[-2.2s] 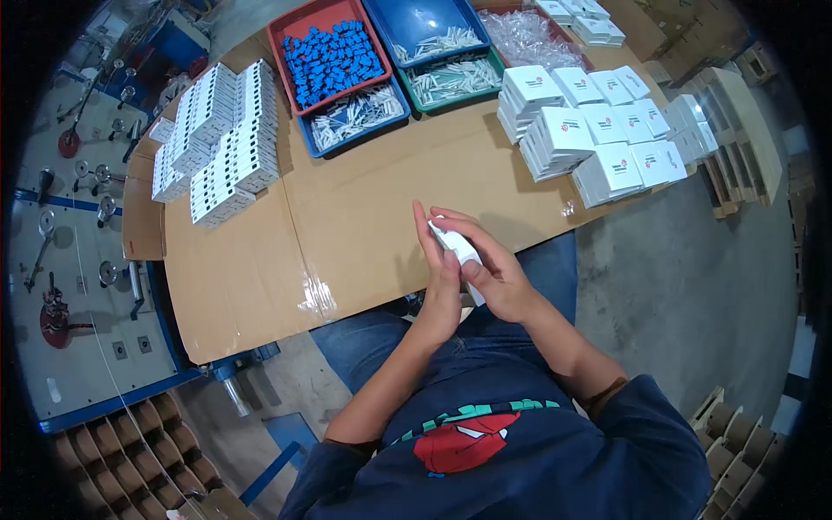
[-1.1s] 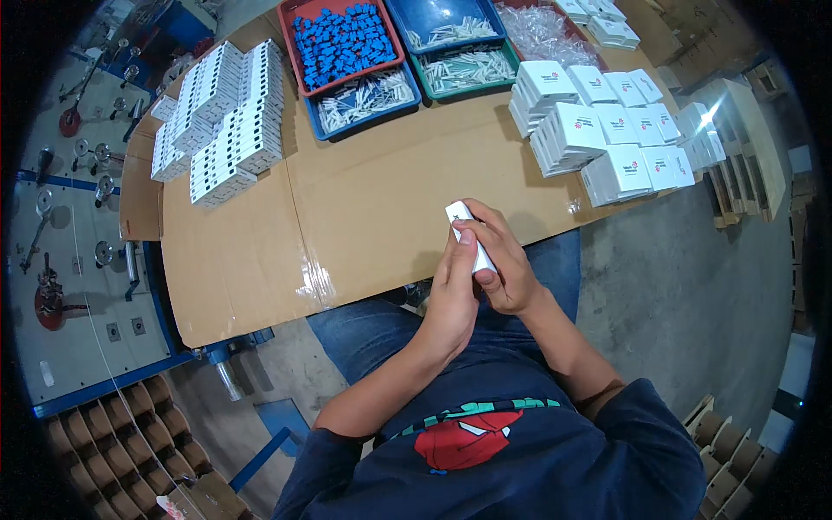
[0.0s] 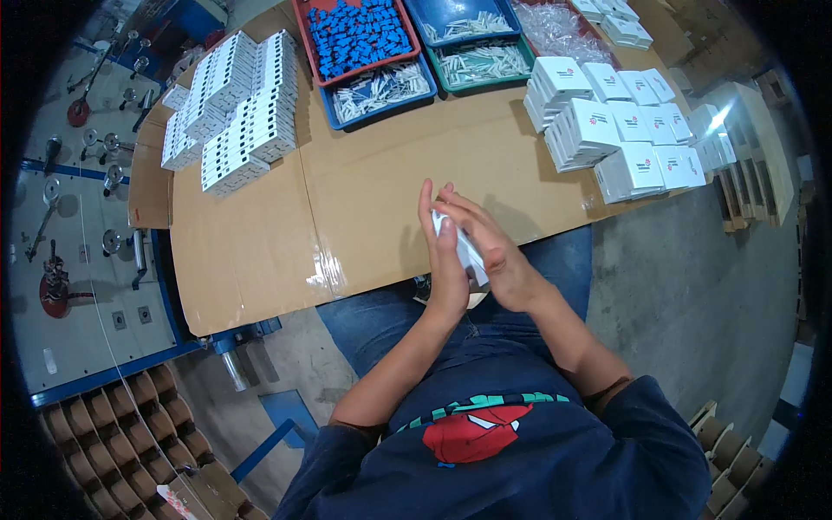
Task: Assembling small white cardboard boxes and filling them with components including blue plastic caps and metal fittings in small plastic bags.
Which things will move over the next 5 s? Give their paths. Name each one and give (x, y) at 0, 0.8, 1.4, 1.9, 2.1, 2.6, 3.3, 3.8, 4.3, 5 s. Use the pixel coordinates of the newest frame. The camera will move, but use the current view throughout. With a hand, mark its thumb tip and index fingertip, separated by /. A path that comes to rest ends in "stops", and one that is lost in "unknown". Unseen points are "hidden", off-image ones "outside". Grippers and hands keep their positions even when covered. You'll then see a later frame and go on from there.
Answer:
white square plastic base with internal fittings: (454, 248) (434, 246) (446, 242) (450, 237) (449, 235) (453, 243) (442, 240) (447, 269) (444, 280) (454, 280)
white square plastic cover: (464, 248) (446, 242) (456, 239) (460, 236) (461, 235) (464, 244) (452, 235) (454, 259) (451, 270) (462, 256)
left hand: (443, 215)/(435, 185) (388, 205)/(440, 198) (413, 205)/(463, 210) (439, 223)/(471, 220) (439, 223)/(467, 218) (442, 235)/(472, 226) (461, 265)/(415, 196) (491, 324)/(441, 224) (466, 314)/(445, 247) (475, 320)/(452, 248)
right hand: (489, 252)/(442, 207) (476, 238)/(468, 213) (446, 287)/(445, 206) (454, 275)/(448, 202) (452, 280)/(446, 199) (464, 290)/(446, 214) (447, 257)/(434, 198) (451, 251)/(422, 206) (460, 265)/(422, 225) (486, 256)/(429, 216)

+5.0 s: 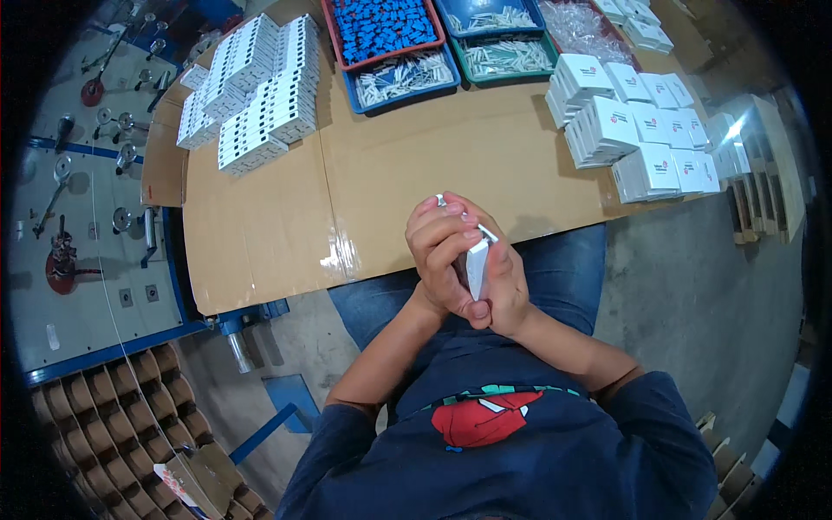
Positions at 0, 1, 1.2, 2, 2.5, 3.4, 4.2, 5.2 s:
white square plastic base with internal fittings: (474, 265) (467, 237) (470, 238) (456, 228) (451, 250) (453, 228) (429, 203) (441, 240)
white square plastic cover: (484, 242) (489, 229) (492, 228) (471, 225) (458, 228) (464, 225) (443, 199) (450, 236)
left hand: (493, 306)/(474, 233) (452, 197)/(494, 197) (453, 200)/(490, 201) (508, 285)/(427, 182) (480, 254)/(422, 209) (412, 185)/(473, 185) (439, 213)/(417, 169) (451, 268)/(424, 203)
right hand: (509, 242)/(452, 201) (472, 285)/(473, 185) (485, 281)/(476, 186) (460, 237)/(449, 190) (463, 237)/(437, 219) (452, 269)/(442, 192) (487, 208)/(472, 162) (448, 211)/(420, 204)

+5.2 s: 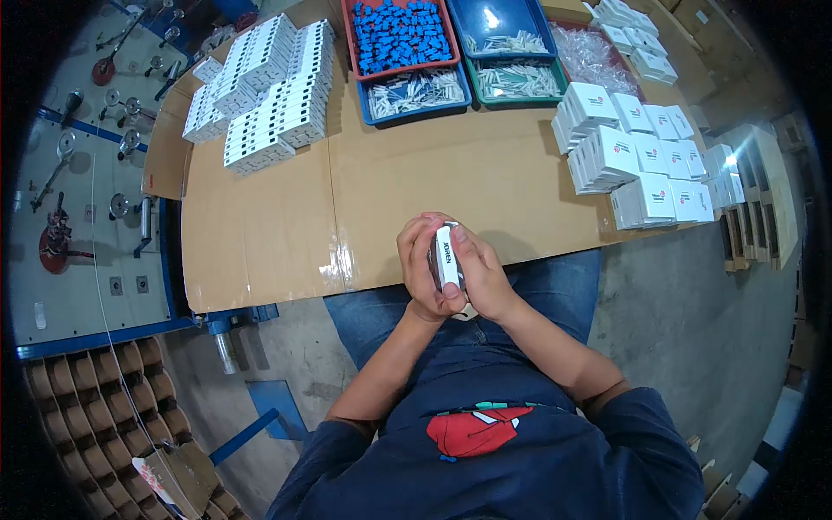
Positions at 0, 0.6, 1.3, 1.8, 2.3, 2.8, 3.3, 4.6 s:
white square plastic base with internal fittings: (446, 256) (436, 224) (475, 234) (437, 215) (439, 209) (436, 207) stops
white square plastic cover: (456, 252) (494, 211) (498, 202) (505, 193) stops
left hand: (456, 283)/(432, 219) (416, 207)/(392, 193) (488, 259)/(470, 199) (442, 236)/(405, 193) (442, 234)/(411, 188) (439, 233)/(410, 191) (395, 221)/(377, 204) (399, 228)/(380, 213)
right hand: (455, 228)/(427, 219) (507, 195)/(496, 197) (504, 201)/(517, 177) (509, 205)/(514, 187) (506, 213)/(510, 194) (507, 213)/(510, 195) (528, 197)/(528, 184) (593, 71)/(590, 70)

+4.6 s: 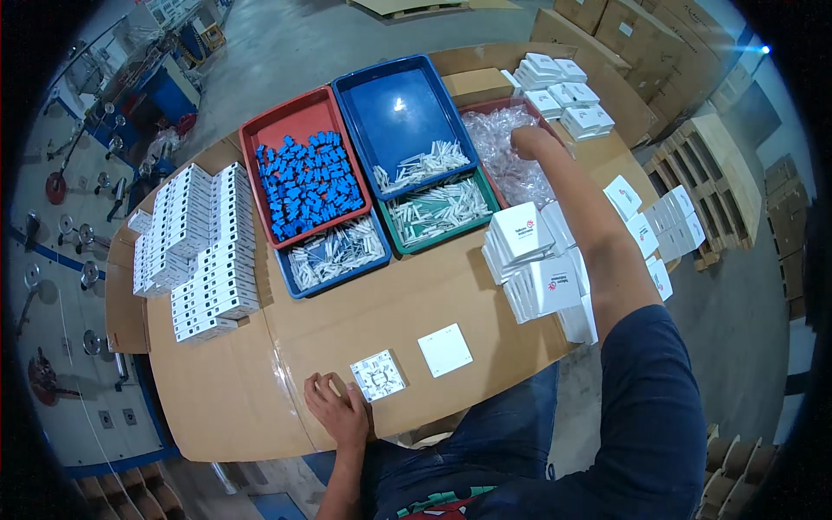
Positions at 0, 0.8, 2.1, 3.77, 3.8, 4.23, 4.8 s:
small clear plastic bag: hidden (532, 191) (423, 408) (424, 404) (424, 405) (420, 408) (417, 406)
left hand: (350, 388)/(329, 377) (340, 385)/(319, 375) (400, 403)/(411, 392) (417, 403)/(416, 389) (419, 406)/(416, 390) (426, 416)/(418, 394) (425, 413)/(417, 392)
right hand: (522, 149)/(520, 149) (538, 190)/(529, 174) (435, 410)/(428, 391) (443, 399)/(428, 397) (443, 400)/(427, 397) (440, 411)/(429, 406) (441, 409)/(433, 402)

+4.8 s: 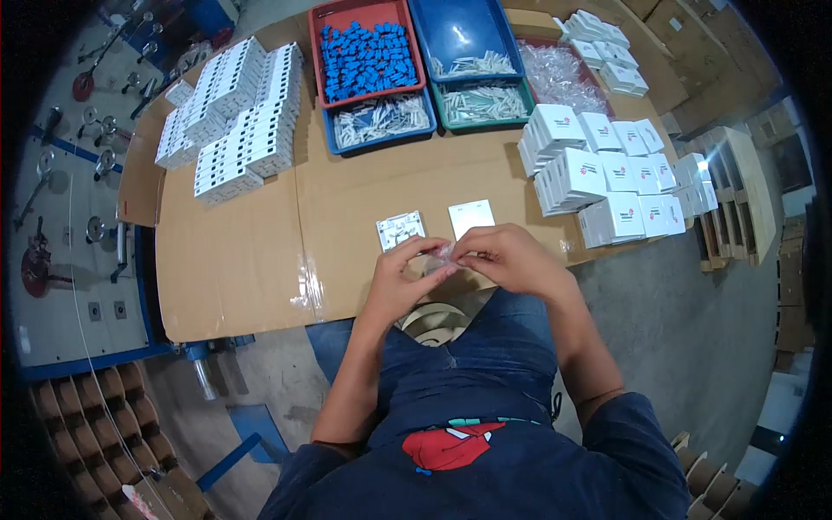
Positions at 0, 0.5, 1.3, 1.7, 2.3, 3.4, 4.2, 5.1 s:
small clear plastic bag: (442, 260) (441, 272) (429, 280) (429, 281) (435, 265) (423, 233) (434, 203) (399, 238)
small white wall plug with screw: hidden hidden hidden hidden hidden (471, 67) (471, 170) hidden
left hand: (449, 271)/(444, 246) (453, 277)/(445, 257) (441, 290)/(434, 269) (443, 288)/(434, 266) (448, 272)/(439, 253) (436, 242)/(426, 221) (445, 215)/(432, 184) (410, 242)/(402, 223)
right hand: (467, 263)/(460, 257) (494, 116)/(485, 109) (484, 58)/(478, 56) (471, 71)/(463, 65) (468, 54)/(468, 52) (471, 70)/(468, 66) (472, 172)/(473, 162) (439, 127)/(438, 126)

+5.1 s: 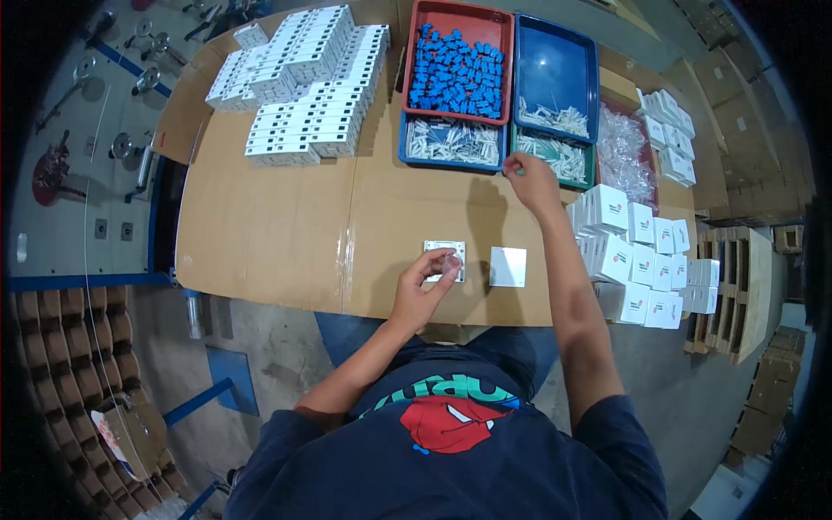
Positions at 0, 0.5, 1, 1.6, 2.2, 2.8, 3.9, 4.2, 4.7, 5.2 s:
small clear plastic bag: (446, 265) (435, 259) (439, 252) (448, 244) (458, 240) (464, 232) (454, 257) (451, 256) (451, 254) (455, 247)
small white wall plug with screw: hidden hidden (480, 157) (449, 235) (456, 239) (463, 232) (450, 259) (444, 258) (445, 257) (452, 248)
small white wall plug with screw: hidden hidden hidden hidden hidden hidden hidden hidden (548, 147) (524, 172)
left hand: (455, 273)/(452, 252) (435, 259)/(438, 243) (421, 232)/(447, 234) (430, 222)/(460, 229) (431, 212)/(478, 232) (441, 209)/(466, 218) (439, 235)/(467, 248) (434, 234)/(461, 246) (433, 232)/(462, 243) (439, 221)/(472, 236)
right hand: (507, 169)/(506, 165) (495, 152)/(493, 153) (486, 161)/(487, 158) (462, 229)/(454, 221) (474, 228)/(470, 223) (480, 230)/(478, 225) (551, 159)/(547, 157) (540, 167)/(539, 161) (543, 155)/(547, 152) (524, 171)/(527, 168)

